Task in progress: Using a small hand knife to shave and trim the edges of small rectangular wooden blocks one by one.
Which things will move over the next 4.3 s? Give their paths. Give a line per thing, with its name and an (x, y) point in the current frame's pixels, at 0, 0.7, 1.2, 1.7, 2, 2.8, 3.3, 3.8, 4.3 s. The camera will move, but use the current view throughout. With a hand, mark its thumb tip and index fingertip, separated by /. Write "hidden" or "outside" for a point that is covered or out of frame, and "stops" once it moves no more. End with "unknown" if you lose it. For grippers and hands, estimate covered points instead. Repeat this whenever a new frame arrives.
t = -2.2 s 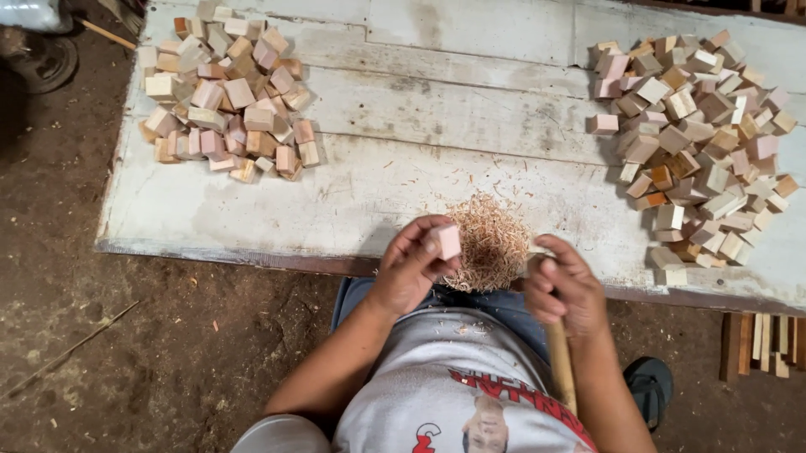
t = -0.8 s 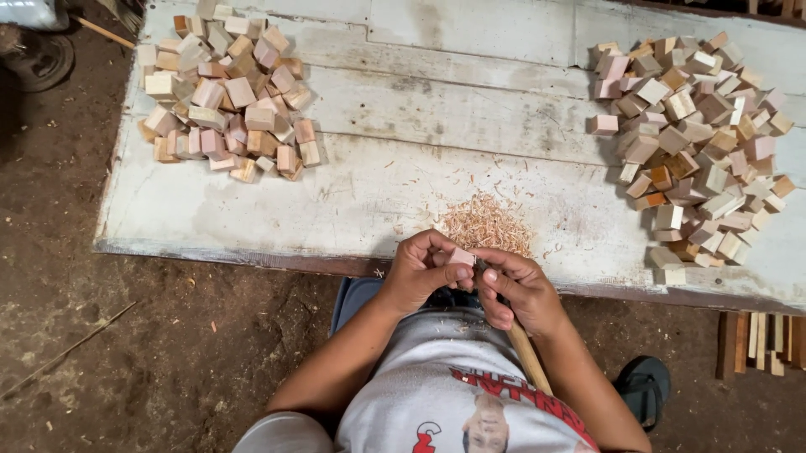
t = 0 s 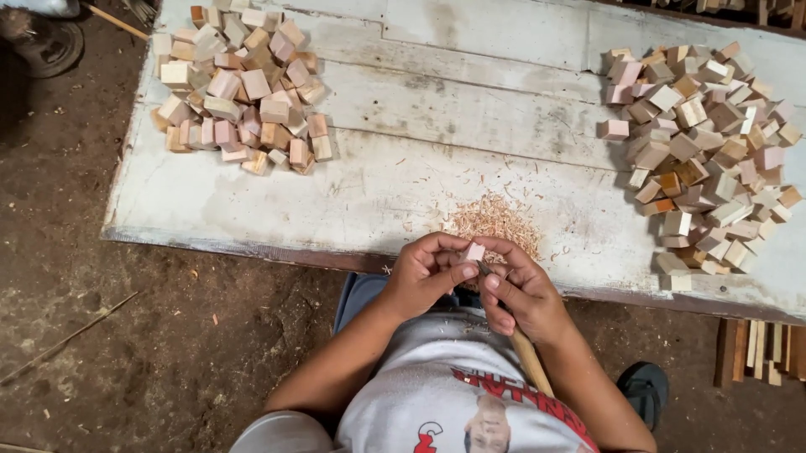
knife with long wooden handle: (521, 342) (517, 341) (498, 302) (373, 194) (435, 208) (608, 352) (605, 364) (539, 336) (529, 337)
pale pink wooden block: (474, 253) (462, 258) (432, 236) (231, 109) (249, 129) (278, 184) stops
pale pink wooden block: (615, 130) (615, 130) (615, 130) (615, 130) (615, 130) (615, 130) (608, 137) (503, 238) (493, 245)
left hand: (473, 269)/(471, 246) (470, 274)/(466, 246) (439, 249)/(429, 223) (250, 115)/(223, 103) (279, 136)/(228, 102) (522, 128)/(516, 96) (596, 150)/(602, 136) (497, 248)/(499, 225) (487, 257)/(488, 238)
right hand: (489, 279)/(477, 241) (482, 280)/(470, 243) (451, 230)/(440, 196) (263, 86)/(258, 59) (345, 107)/(334, 85) (622, 279)/(598, 257) (609, 307)/(588, 282) (511, 268)/(509, 232) (499, 271)/(494, 238)

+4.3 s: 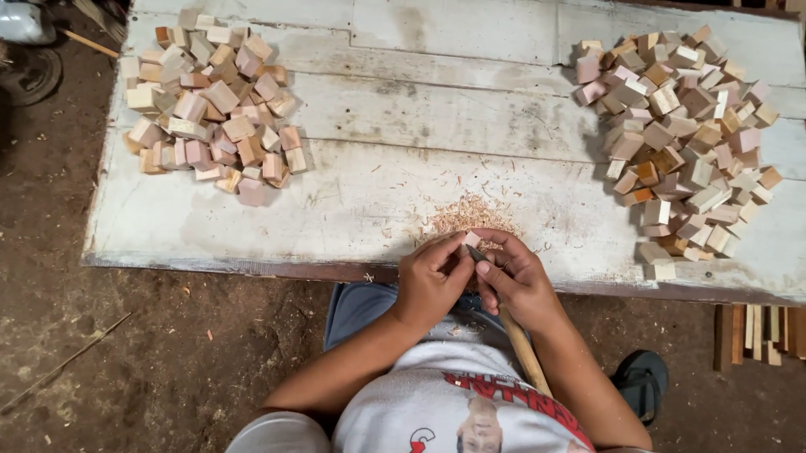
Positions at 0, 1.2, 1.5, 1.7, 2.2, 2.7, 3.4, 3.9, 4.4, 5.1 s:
pale pink wooden block: (471, 240) (469, 262) (469, 256) (464, 257) (458, 252) (463, 254) (463, 259) (457, 256) (457, 259) (461, 253)
left hand: (467, 253)/(466, 234) (477, 272)/(469, 252) (473, 267)/(464, 245) (470, 269)/(461, 248) (469, 268)/(464, 239) (465, 267)/(460, 244) (465, 269)/(465, 247) (460, 270)/(465, 245) (458, 273)/(453, 252) (460, 255)/(466, 237)
right hand: (481, 266)/(474, 233) (503, 268)/(489, 244) (485, 282)/(474, 251) (486, 279)/(473, 255) (494, 273)/(480, 249) (479, 280)/(466, 246) (484, 273)/(473, 252) (504, 271)/(486, 241) (481, 286)/(467, 253) (497, 274)/(481, 235)

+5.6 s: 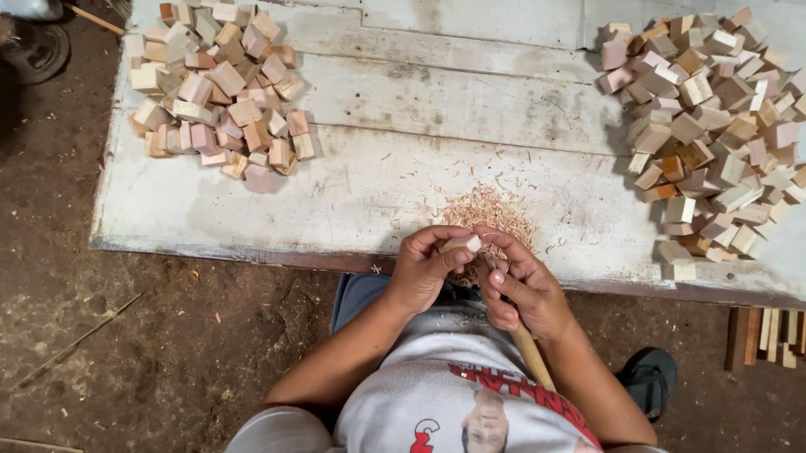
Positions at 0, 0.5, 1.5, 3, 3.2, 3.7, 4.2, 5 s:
knife with long wooden handle: (523, 336) (524, 339) (544, 338) (521, 333) (518, 336) (523, 338) (528, 337) (522, 343)
pale pink wooden block: (463, 244) (480, 245) (488, 256) (473, 254) (473, 253) (471, 262) (476, 262) (465, 253)
left hand: (470, 254)/(467, 231) (476, 255)/(475, 232) (491, 272)/(487, 249) (477, 269)/(473, 234) (478, 273)/(470, 240) (477, 281)/(471, 247) (480, 280)/(477, 246) (467, 268)/(459, 247)
right hand: (493, 274)/(476, 230) (493, 276)/(482, 229) (520, 264)/(504, 226) (491, 273)/(482, 241) (485, 278)/(478, 244) (490, 278)/(480, 251) (496, 270)/(485, 247) (489, 285)/(474, 246)

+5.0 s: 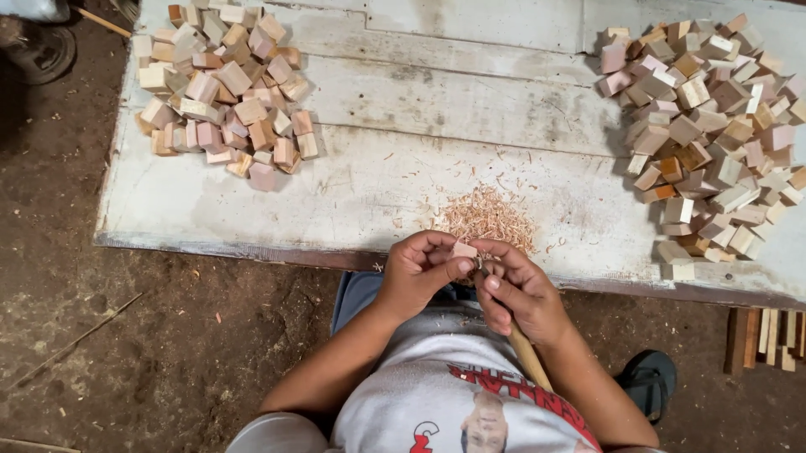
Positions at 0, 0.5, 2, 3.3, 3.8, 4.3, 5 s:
knife with long wooden handle: (519, 340) (532, 337) (525, 337) (521, 341) (539, 334) (525, 333) (523, 338)
left hand: (466, 266)/(457, 245) (478, 272)/(466, 253) (480, 266)/(470, 247) (470, 270)/(466, 244) (459, 252)/(476, 241) (449, 238)/(463, 232) (472, 264)/(472, 243)
right hand: (487, 282)/(472, 244) (506, 271)/(494, 246) (492, 273)/(480, 252) (488, 276)/(477, 245) (521, 265)/(508, 234) (498, 270)/(482, 238) (492, 277)/(480, 245)

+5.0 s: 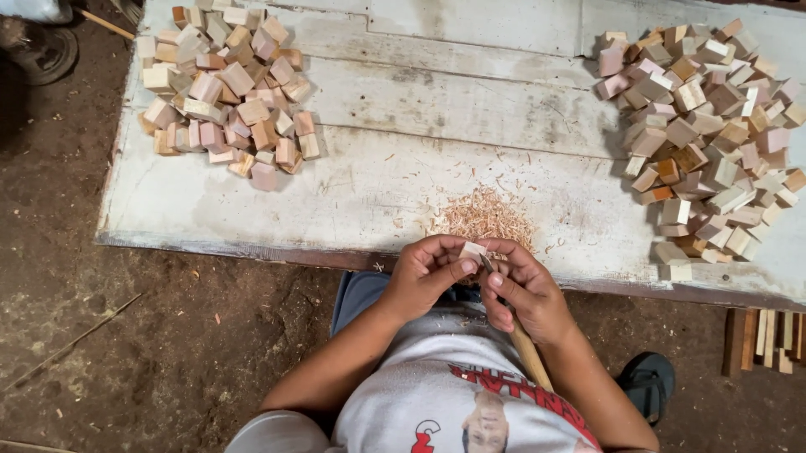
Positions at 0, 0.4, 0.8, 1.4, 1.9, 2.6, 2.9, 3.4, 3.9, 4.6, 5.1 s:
knife with long wooden handle: (521, 337) (522, 338) (523, 336) (522, 338) (521, 336) (410, 220) (371, 188) (503, 259) (627, 349) (559, 324) (521, 335)
pale pink wooden block: (472, 253) (476, 255) (470, 256) (469, 246) (469, 250) (248, 134) (221, 122) stops
light tan wooden block: (646, 142) (646, 142) (646, 142) (646, 142) (646, 142) hidden hidden hidden (649, 139) (521, 212) (478, 241)
left hand: (471, 264)/(471, 244) (474, 267)/(475, 247) (468, 264)/(473, 244) (474, 263)/(467, 227) (471, 263)/(471, 239) (256, 142)/(235, 131) (237, 132)/(212, 119) (290, 158)/(246, 140) (659, 166)/(647, 117) (506, 222)/(502, 208) (474, 254)/(477, 229)
right hand: (491, 277)/(479, 246) (494, 279)/(482, 251) (494, 270)/(484, 249) (490, 272)/(474, 230) (493, 270)/(478, 234) (308, 118)/(304, 83) (270, 85)/(270, 55) (452, 158)/(444, 131) (653, 275)/(636, 253) (546, 259)/(535, 234) (493, 278)/(489, 239)

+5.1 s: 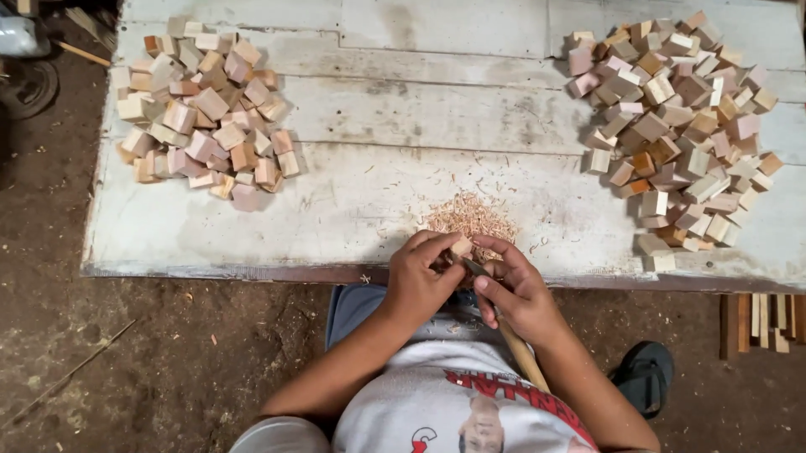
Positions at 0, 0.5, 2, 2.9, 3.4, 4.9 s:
knife with long wooden handle: (511, 337) (511, 345) (520, 349) (515, 355) (518, 352) (519, 345)
light tan wooden block: (460, 247) (462, 259) (468, 268) (463, 265) (465, 272) (459, 281)
left hand: (459, 259)/(460, 234) (460, 270)/(460, 247) (471, 281)/(466, 257) (463, 285)/(455, 258) (467, 291)/(461, 262) (465, 293)/(470, 269)
right hand: (479, 282)/(473, 242) (479, 285)/(472, 256) (490, 291)/(478, 265) (482, 299)/(466, 254) (482, 294)/(468, 263) (492, 280)/(481, 259)

